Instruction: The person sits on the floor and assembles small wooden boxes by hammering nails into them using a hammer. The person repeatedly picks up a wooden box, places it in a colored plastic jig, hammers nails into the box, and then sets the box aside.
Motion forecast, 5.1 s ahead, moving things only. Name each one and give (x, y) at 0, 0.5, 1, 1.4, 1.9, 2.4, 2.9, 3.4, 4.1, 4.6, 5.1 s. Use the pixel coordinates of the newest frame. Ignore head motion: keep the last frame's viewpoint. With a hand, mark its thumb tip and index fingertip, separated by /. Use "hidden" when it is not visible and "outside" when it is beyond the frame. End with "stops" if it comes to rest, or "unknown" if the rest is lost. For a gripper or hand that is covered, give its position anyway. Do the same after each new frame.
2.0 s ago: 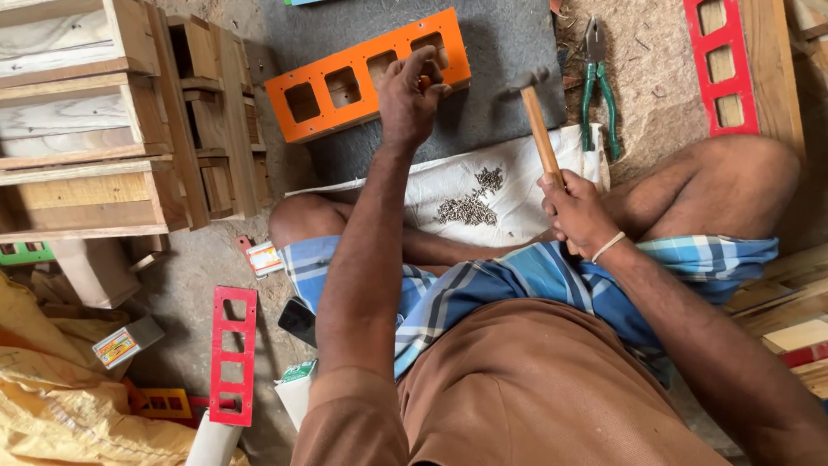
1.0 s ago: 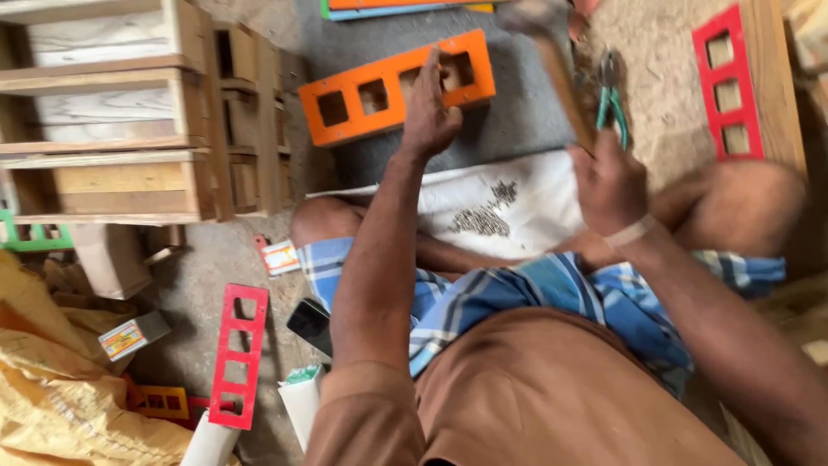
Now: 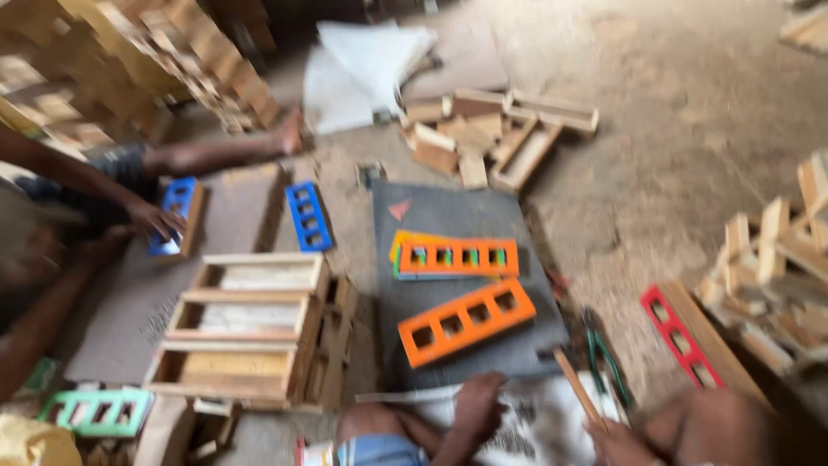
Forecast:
wooden-handled hammer: (577, 388) (584, 396) (556, 399) (556, 396) (545, 400) (499, 378) (528, 347) (536, 361) (602, 366) (542, 284) (558, 268)
wooden box with orange four-window face: (466, 324) (466, 324) (466, 324) (466, 324) (471, 322) (476, 323) (476, 321) (478, 319) (462, 302) (480, 298) (477, 297)
left hand: (505, 406)/(506, 378) (522, 441)/(524, 437) (518, 435)/(522, 424) (502, 417)/(508, 407) (429, 359)/(419, 339) (443, 362)/(429, 342) (433, 356)/(412, 334) (425, 353)/(396, 340) (478, 322)/(432, 260) (504, 311)/(445, 243) (502, 312)/(445, 243)
right hand: (575, 403)/(580, 420) (586, 430)/(594, 443) (559, 432)/(566, 443) (560, 433)/(568, 443) (556, 437)/(563, 453) (521, 421)/(531, 419) (544, 398)/(549, 391) (519, 394)/(525, 382) (618, 419)/(617, 432) (579, 330)/(609, 332) (589, 327)/(611, 335)

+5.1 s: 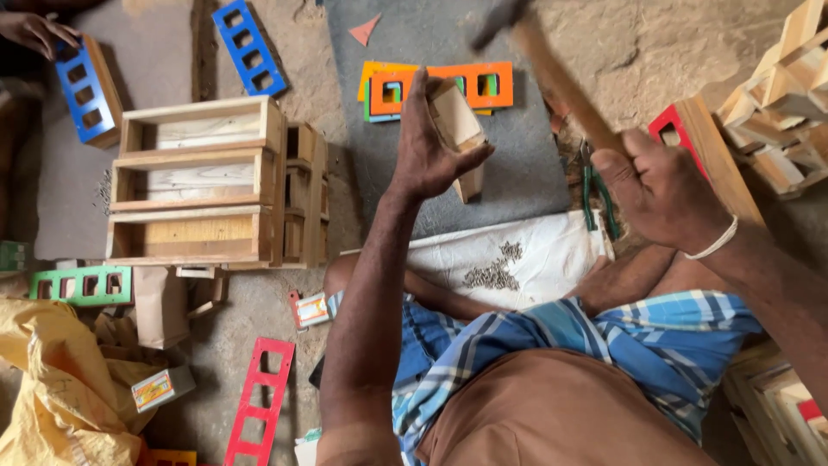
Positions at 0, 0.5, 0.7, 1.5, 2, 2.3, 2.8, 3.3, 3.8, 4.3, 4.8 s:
wooden-handled hammer: (565, 88) (578, 143) (571, 201) (559, 245) (539, 224) (543, 223) (542, 227) (542, 232) (528, 213) (518, 211) (524, 178)
wooden box with orange four-window face: (461, 137) (434, 139) (404, 139) (423, 182) (419, 181) stops
left hand: (490, 153)/(420, 65) (441, 152)/(417, 99) (419, 140)/(368, 125) (447, 206)/(441, 147) (436, 198)/(433, 144) (498, 259)/(508, 246) (488, 269)/(499, 261) (458, 187)/(456, 165) (470, 193)/(457, 170) (448, 196)/(439, 153) (446, 187)/(439, 142)
right hand: (595, 161)/(618, 170) (604, 208)/(611, 213) (584, 243)/(582, 253) (560, 276)/(558, 289) (543, 247)/(538, 255) (550, 251)/(549, 260) (546, 262)/(549, 269) (552, 264)/(542, 271) (544, 253)/(557, 251) (547, 236)/(552, 227) (540, 226)/(554, 217)

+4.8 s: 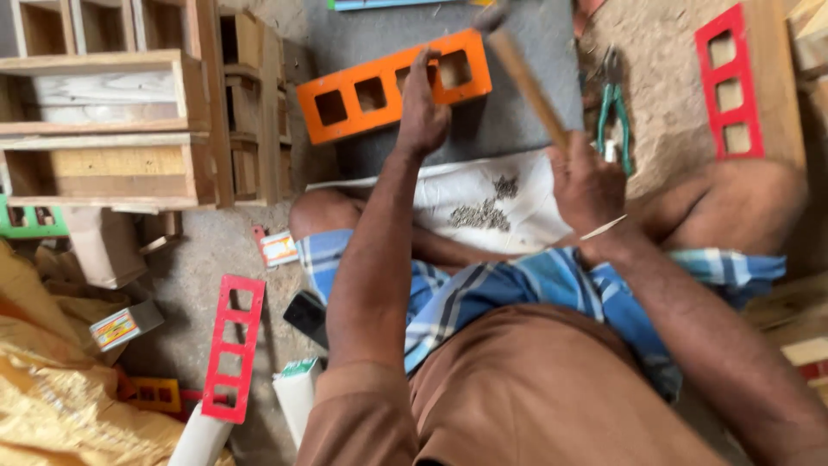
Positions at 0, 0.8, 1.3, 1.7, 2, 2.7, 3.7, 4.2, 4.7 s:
wooden-handled hammer: (533, 93) (557, 175) (556, 172) (553, 167) (553, 167) (554, 170) (547, 109) (550, 148) (562, 174)
wooden box with orange four-window face: (395, 88) (466, 69) (466, 69) (466, 69) (466, 69) (467, 66) (468, 67) (471, 65) (498, 63)
left hand: (435, 99)/(429, 36) (478, 174)/(486, 145) (495, 211)/(504, 202) (489, 195)/(489, 183) (474, 169)/(472, 160) (409, 129)/(397, 110) (428, 127)/(397, 85) (420, 128)/(404, 91) (457, 143)/(462, 120)
right hand: (545, 156)/(562, 145) (555, 216)/(561, 229) (549, 211)/(554, 220) (548, 212)/(555, 221) (551, 211)/(555, 221) (557, 209)/(548, 219) (549, 180)/(558, 176) (521, 178)/(529, 160) (570, 195)/(578, 173)

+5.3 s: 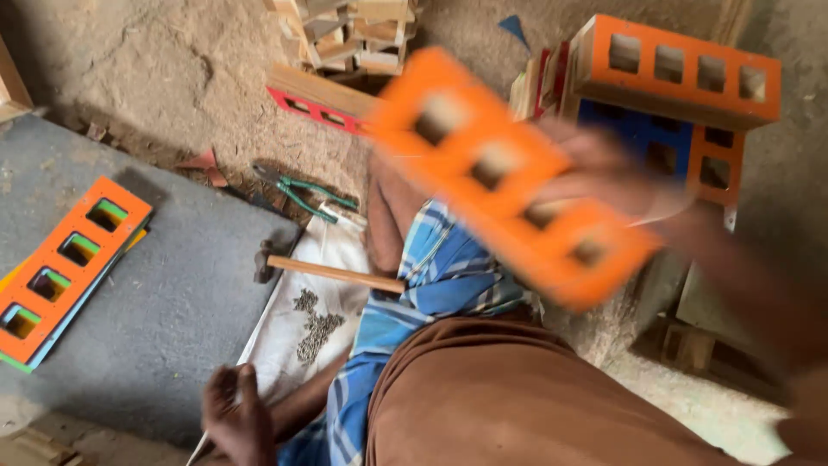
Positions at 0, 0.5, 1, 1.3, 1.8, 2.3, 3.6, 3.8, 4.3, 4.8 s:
wooden-handled hammer: (323, 272) (323, 272) (323, 272) (317, 259) (302, 253) (299, 251) (217, 252) outside (193, 223) (254, 254)
open rectangular wooden box: hidden hidden outside outside (179, 334) (184, 334) (82, 335) (86, 321) (102, 338) (219, 311)
orange four-window plate: (65, 267) (65, 267) (65, 267) (65, 267) (65, 267) (65, 267) (65, 267) (65, 267) (65, 267) (38, 261)
left hand: (254, 365)/(240, 363) (257, 398)/(230, 391) outside (171, 462)/(157, 450) (230, 324)/(174, 324) (232, 316)/(147, 324) (23, 377)/outside (29, 359)/outside (28, 397)/(6, 397) (157, 395)/(139, 409)
right hand: (537, 197)/(510, 148) (476, 159)/(450, 112) (338, 222)/(307, 183) (354, 258)/(331, 223) (336, 263)/(336, 259) (339, 265)/(344, 266) (284, 236)/(299, 235) (182, 251)/(188, 226) (275, 216)/(294, 211) (137, 233)/(40, 173)

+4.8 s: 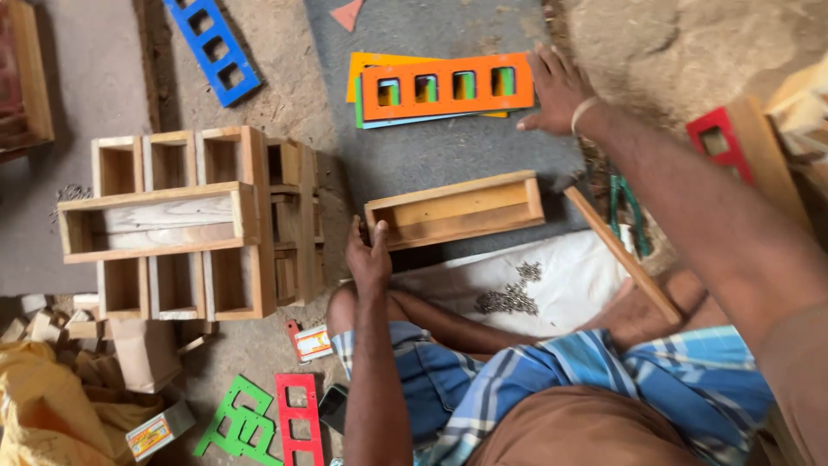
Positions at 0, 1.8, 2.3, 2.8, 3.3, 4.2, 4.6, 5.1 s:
wooden-handled hammer: (617, 249) (617, 249) (617, 249) (592, 245) (583, 227) (565, 224) (652, 236) (554, 214)
open rectangular wooden box: (454, 212) (425, 193) (422, 185) stops
orange four-window plate: (446, 87) (424, 186) (420, 176) stops
left hand: (381, 223)/(359, 216) (374, 225)/(337, 205) (504, 290)/(506, 266) (517, 284)/(519, 278) (473, 189)/(469, 173) (485, 189)/(476, 174) (479, 195)/(466, 154) (460, 194)/(461, 142)
right hand: (507, 129)/(517, 37) (494, 210)/(493, 185) (522, 289)/(511, 282) (572, 272)/(570, 276) (573, 253)/(558, 256) (568, 261)/(583, 254) (607, 264)/(614, 252) (575, 247)/(596, 245)

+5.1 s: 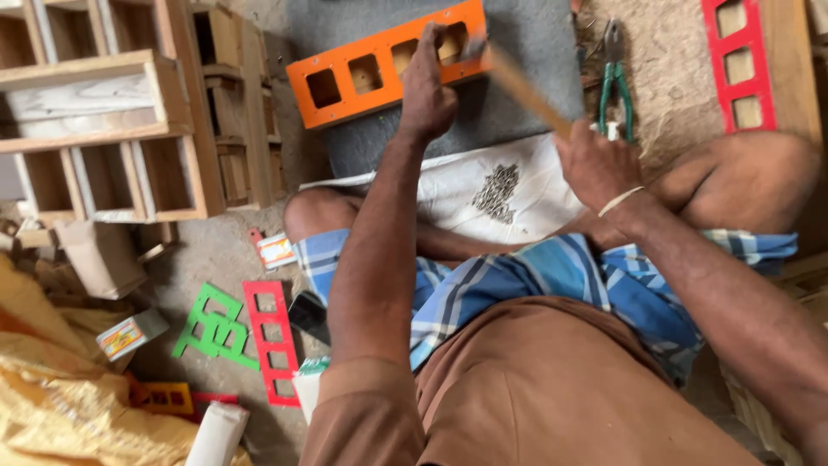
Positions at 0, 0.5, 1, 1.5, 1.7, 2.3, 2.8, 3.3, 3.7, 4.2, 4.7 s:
wooden-handled hammer: (532, 97) (568, 165) (583, 140) (570, 102) (566, 109) (561, 6) (526, 35) (539, 15) (597, 107) (565, 144) (573, 146)
open rectangular wooden box: (389, 71) (405, 66) (430, 53) (417, 61) (417, 59) (432, 24) (434, 8) (435, 6) (404, 56) (416, 70) (421, 66)
orange four-window plate: (387, 63) (401, 57) (430, 44) (415, 53) (415, 50) (456, 33) (457, 26) (455, 25) (402, 48) (413, 62) (418, 58)
left hand: (434, 86)/(435, 15) (330, 107)/(320, 36) (350, 102)/(323, 96) (338, 105)/(324, 106) (327, 82)/(317, 72) (423, 20)/outside (427, 12)/outside (424, 9)/outside (327, 74)/(299, 64) (349, 132)/(335, 65) (485, 170)/(484, 167)
right hand: (557, 147)/(581, 145) (562, 216)/(571, 223) (586, 168)/(577, 183) (559, 130)/(560, 154) (560, 138)/(560, 157) (614, 119)/(656, 81) (596, 104)/(646, 72) (603, 98)/(639, 64) (598, 155)/(599, 169) (567, 181)/(564, 195) (570, 179)/(569, 190)

